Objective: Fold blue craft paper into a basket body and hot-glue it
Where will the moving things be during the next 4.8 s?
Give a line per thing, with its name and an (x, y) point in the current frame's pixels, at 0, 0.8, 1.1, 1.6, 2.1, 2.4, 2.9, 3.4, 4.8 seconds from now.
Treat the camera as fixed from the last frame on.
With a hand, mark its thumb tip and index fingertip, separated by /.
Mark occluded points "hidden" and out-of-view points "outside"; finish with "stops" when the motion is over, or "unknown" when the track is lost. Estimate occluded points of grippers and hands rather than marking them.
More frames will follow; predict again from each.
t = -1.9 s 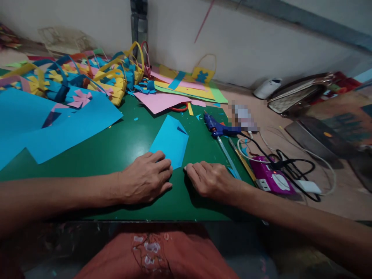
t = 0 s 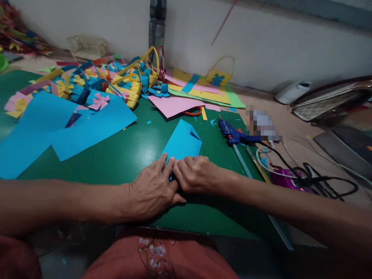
creased blue craft paper sheet: (180, 150) (184, 150) (187, 153) (185, 156) (184, 152) (182, 146) (178, 146) stops
left hand: (183, 200)/(175, 176) (188, 210)/(185, 182) (180, 201)/(183, 183) (159, 198)/(162, 189) (183, 171)/(185, 168) (190, 166)/(191, 161) (192, 163)/(191, 160) (191, 164)/(186, 163) (192, 164)/(186, 163)
right hand: (180, 171)/(183, 173) (194, 187)/(191, 182) (193, 192)/(197, 194) (193, 190)/(198, 193) (200, 182)/(196, 179) (210, 165)/(209, 167) (202, 159)/(203, 162) (202, 167)/(201, 170) (200, 169)/(197, 170)

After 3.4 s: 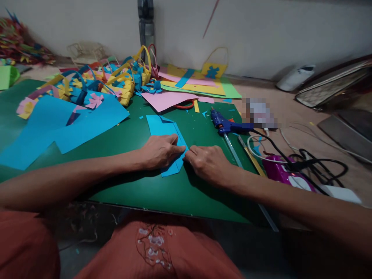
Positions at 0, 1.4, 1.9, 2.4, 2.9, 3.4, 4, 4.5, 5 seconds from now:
creased blue craft paper sheet: (166, 136) (166, 135) (168, 135) (177, 148) (176, 153) (176, 152) (176, 152) (177, 151) (187, 147)
left hand: (180, 152)/(177, 153) (181, 153)/(177, 153) (181, 153)/(180, 152) (178, 200)/(180, 174) (155, 157)/(169, 157) (165, 200)/(176, 176) (162, 177)/(165, 165) (161, 168)/(165, 165) (169, 176)/(178, 150)
right hand: (191, 156)/(191, 159) (189, 157)/(188, 159) (182, 182)/(181, 184) (197, 183)/(189, 174) (191, 197)/(174, 186) (203, 164)/(188, 154) (193, 163)/(196, 163) (175, 180)/(175, 177) (180, 195)/(176, 163)

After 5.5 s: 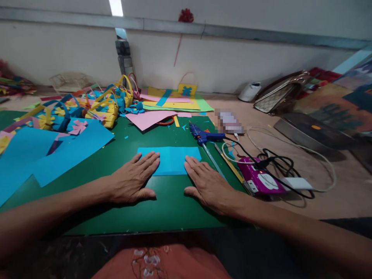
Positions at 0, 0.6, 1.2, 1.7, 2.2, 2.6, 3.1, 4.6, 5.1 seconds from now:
creased blue craft paper sheet: (170, 160) (169, 161) (169, 162) (164, 161) (162, 161) (164, 162) (164, 160) (164, 164) (163, 165)
left hand: (155, 196)/(161, 162) (153, 196)/(154, 164) (155, 174)/(159, 171) (144, 179)/(141, 181) (152, 177)/(156, 174) (154, 175)/(158, 176) (149, 174)/(150, 180) (171, 199)/(177, 179) (169, 199)/(176, 180)
right hand: (183, 188)/(182, 164) (181, 188)/(181, 165) (192, 168)/(187, 169) (194, 171)/(197, 173) (192, 175)/(189, 177) (188, 175)/(184, 171) (188, 178)/(187, 180) unknown

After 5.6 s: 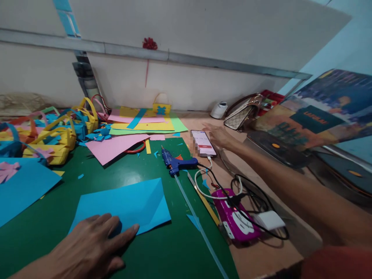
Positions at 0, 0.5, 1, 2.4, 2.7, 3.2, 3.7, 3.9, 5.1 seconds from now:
creased blue craft paper sheet: (122, 209) (122, 208) (122, 207) (120, 207) (120, 208) (122, 205) (120, 206) (111, 221) (110, 245)
left hand: (126, 257)/(139, 229) (124, 273)/(138, 229) (97, 263)/(113, 228) (131, 259)/(137, 240) (130, 259)/(137, 240) (132, 265)/(139, 236) (131, 259)/(138, 235) outside/(133, 264) (93, 193)/(91, 190)
right hand: (210, 134)/(200, 123) (167, 168)/(159, 162) (170, 230)/(160, 217) (133, 179)/(132, 178) (132, 181)/(131, 181) (135, 175)/(138, 180) (135, 185)/(133, 186) (134, 203)/(137, 207) outside

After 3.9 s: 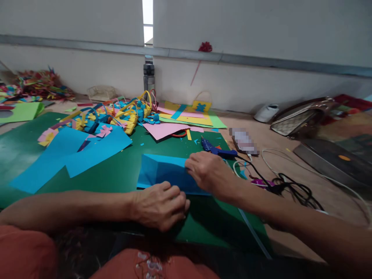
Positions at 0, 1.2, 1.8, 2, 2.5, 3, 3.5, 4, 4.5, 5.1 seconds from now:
creased blue craft paper sheet: (173, 174) (169, 191) (168, 180) (167, 181) (168, 182) (169, 183) (171, 182) (174, 186) (175, 193) (180, 197)
left hand: (184, 216)/(188, 204) (156, 157)/(153, 156) (154, 152)/(157, 142) (153, 152)/(157, 144) (152, 153)/(156, 145) (154, 152)/(155, 142) (143, 167)/(139, 146) (150, 163)/(155, 147) (155, 156)/(155, 150) (152, 173)/(164, 161)
right hand: (190, 167)/(190, 171) (182, 239)/(183, 240) (182, 216)/(181, 221) (182, 214)/(181, 221) (184, 212)/(189, 226) (179, 197)/(168, 189) (176, 190)/(169, 178) (176, 188)/(177, 191) (163, 194)/(159, 177) (164, 194)/(161, 176)

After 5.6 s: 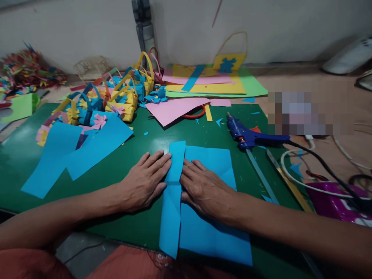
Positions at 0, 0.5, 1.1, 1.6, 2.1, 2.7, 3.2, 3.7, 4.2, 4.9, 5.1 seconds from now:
creased blue craft paper sheet: (199, 203) (199, 202) (202, 199) (202, 196) (203, 196) (201, 186) (177, 187) (175, 197) (185, 196) (192, 195) (195, 196)
left hand: (165, 184)/(173, 164) (165, 180)/(173, 165) (164, 173)/(171, 165) (164, 172)/(171, 169) (162, 171)/(168, 170) (159, 172)/(165, 171) (151, 159)/(160, 156) (158, 154)/(163, 154) (154, 155)/(159, 150) (168, 141)/(166, 135) (166, 143)/(168, 133)
right hand: (180, 193)/(171, 176) (190, 187)/(181, 186) (178, 154)/(173, 153) (173, 158)/(170, 156) (170, 155)/(172, 159) (170, 151)/(172, 156) (164, 146)/(168, 151) (157, 148)/(162, 153) (162, 144)/(160, 148) (165, 141)/(162, 133) (169, 145)/(163, 134)

